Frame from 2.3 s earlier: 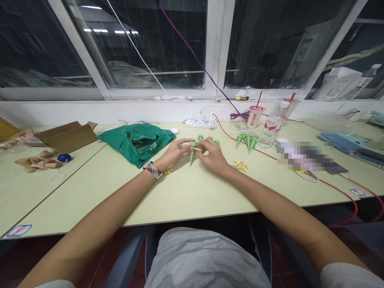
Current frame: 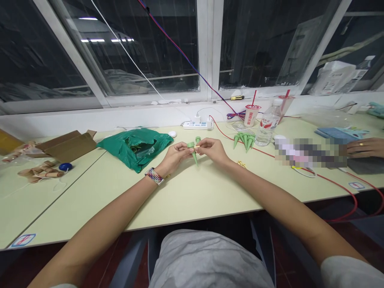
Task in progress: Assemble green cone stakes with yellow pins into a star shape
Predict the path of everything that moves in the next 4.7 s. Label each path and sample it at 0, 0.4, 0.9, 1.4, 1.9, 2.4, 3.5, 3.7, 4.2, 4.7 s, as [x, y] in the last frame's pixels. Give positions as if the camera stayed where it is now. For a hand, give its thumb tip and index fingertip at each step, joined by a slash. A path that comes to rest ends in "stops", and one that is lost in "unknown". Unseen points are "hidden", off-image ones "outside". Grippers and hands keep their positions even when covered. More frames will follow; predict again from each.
small yellow pin: hidden hidden hidden [237, 163] [235, 157] [202, 151] stops
right hand: [193, 149]/[197, 147] [194, 150]/[197, 147] [202, 147]/[204, 146] [241, 164]/[240, 165] [238, 159]/[236, 158] [206, 153]/[203, 152] [201, 154]/[203, 155] [202, 153]/[202, 155] [198, 151]/[200, 156] [197, 153]/[202, 151]

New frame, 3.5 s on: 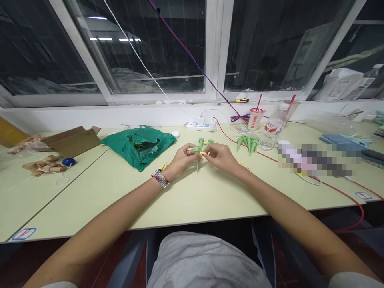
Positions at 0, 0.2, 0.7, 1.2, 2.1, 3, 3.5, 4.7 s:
green cone stake: [197, 157] [198, 158] [197, 156] [198, 157] [199, 159] [198, 159] [197, 158] [204, 162]
small yellow pin: [205, 154] [204, 154] [204, 153] [204, 153] [205, 155] [203, 154] [203, 152] [204, 168]
left hand: [203, 156]/[197, 151] [203, 156]/[198, 151] [203, 157]/[197, 151] [203, 156]/[197, 151] [205, 158]/[201, 153] [204, 158]/[200, 154] [205, 157]/[200, 153] [204, 162]/[206, 162]
right hand: [205, 155]/[206, 156] [205, 154]/[205, 156] [202, 152]/[204, 157] [201, 154]/[206, 152] [205, 150]/[212, 159] [204, 152]/[208, 159] [201, 154]/[208, 161] [210, 164]/[209, 161]

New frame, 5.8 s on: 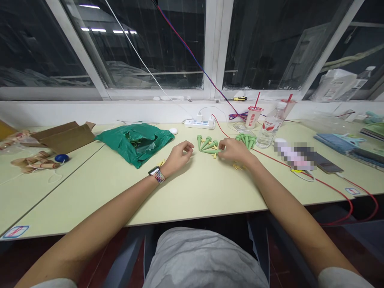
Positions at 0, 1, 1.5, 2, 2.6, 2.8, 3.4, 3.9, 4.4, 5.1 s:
green cone stake: [238, 138] [238, 138] [238, 138] [237, 140] [194, 150] [191, 150] [188, 150] [182, 149] [184, 150] [163, 142]
small yellow pin: hidden hidden hidden hidden hidden hidden [237, 161] [213, 147] [193, 152] hidden
left hand: [193, 150]/[194, 149] [193, 151]/[195, 150] [194, 151]/[195, 151] [194, 152]/[196, 151] [197, 144]/[198, 142] [195, 142]/[191, 138] [192, 140]/[195, 139] [186, 141]/[190, 143] [189, 138]/[192, 147] [161, 125]/[169, 132]
right hand: [220, 153]/[221, 151] [220, 151]/[220, 149] [244, 142]/[248, 140] [238, 145]/[240, 142] [195, 158]/[199, 160] [210, 144]/[212, 149] [242, 161]/[239, 161] [218, 150]/[214, 148] [196, 153]/[195, 153] [181, 169]/[181, 170]

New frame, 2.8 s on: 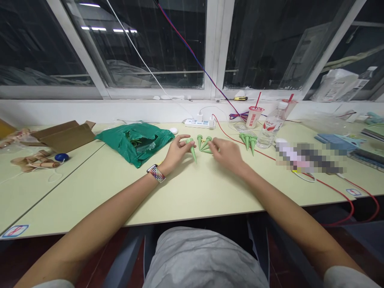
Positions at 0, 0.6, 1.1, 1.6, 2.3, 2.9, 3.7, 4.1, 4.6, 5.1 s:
green cone stake: [192, 149] [188, 149] [182, 148] [185, 149] [164, 140] [169, 143] [181, 148] [181, 150] [183, 147] [180, 151]
small yellow pin: hidden [237, 160] [214, 146] [193, 151] hidden hidden [194, 171] stops
small yellow pin: hidden hidden hidden hidden hidden [179, 166] [187, 144] [186, 145] [185, 147] [184, 144]
left hand: [195, 141]/[192, 137] [193, 139]/[195, 138] [186, 140]/[190, 142] [190, 137]/[193, 146] [161, 123]/[169, 131] [171, 132]/[175, 133] [186, 132]/[185, 147] [184, 133]/[187, 145] [181, 136]/[187, 143] [179, 133]/[183, 142]
right hand: [210, 143]/[212, 148] [242, 160]/[239, 160] [218, 149]/[214, 147] [197, 152]/[195, 152] [181, 168]/[181, 169] [183, 167]/[182, 170] [190, 145]/[187, 145] [188, 147]/[186, 149] [181, 149]/[186, 149] [203, 169]/[195, 169]

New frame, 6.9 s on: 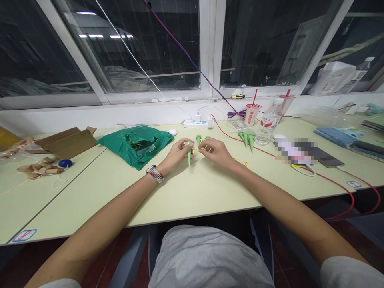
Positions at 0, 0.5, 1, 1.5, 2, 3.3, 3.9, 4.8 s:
left hand: [196, 144]/[194, 144] [197, 147]/[196, 145] [201, 150]/[197, 146] [201, 152]/[199, 144] [202, 154]/[199, 145] [201, 152]/[201, 152] stops
right hand: [200, 150]/[199, 151] [200, 149]/[199, 150] [198, 154]/[198, 151] [199, 153]/[199, 150] [200, 154]/[200, 152] [200, 144]/[203, 153] [201, 142]/[205, 153] [201, 144]/[207, 155]

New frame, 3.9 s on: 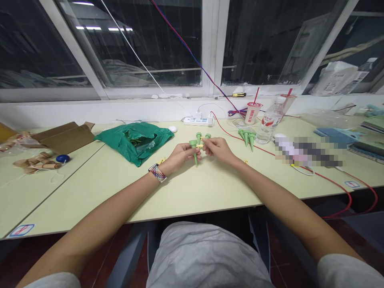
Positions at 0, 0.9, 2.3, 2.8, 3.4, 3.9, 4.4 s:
green cone stake: [194, 151] [196, 152] [195, 152] [201, 158] [207, 160] [206, 157] [207, 155]
small yellow pin: [202, 146] [202, 147] [201, 148] [201, 165] [202, 164] [203, 162] [203, 160]
left hand: [202, 150]/[201, 152] [203, 150]/[202, 151] [203, 153]/[203, 153] [201, 163]/[199, 166] [194, 149]/[194, 148] stops
right hand: [201, 139]/[205, 151] [202, 142]/[208, 152] [200, 145]/[208, 156] [207, 160]/[198, 160] [207, 166]/[208, 160] [213, 160]/[210, 159] [213, 158]/[211, 157]

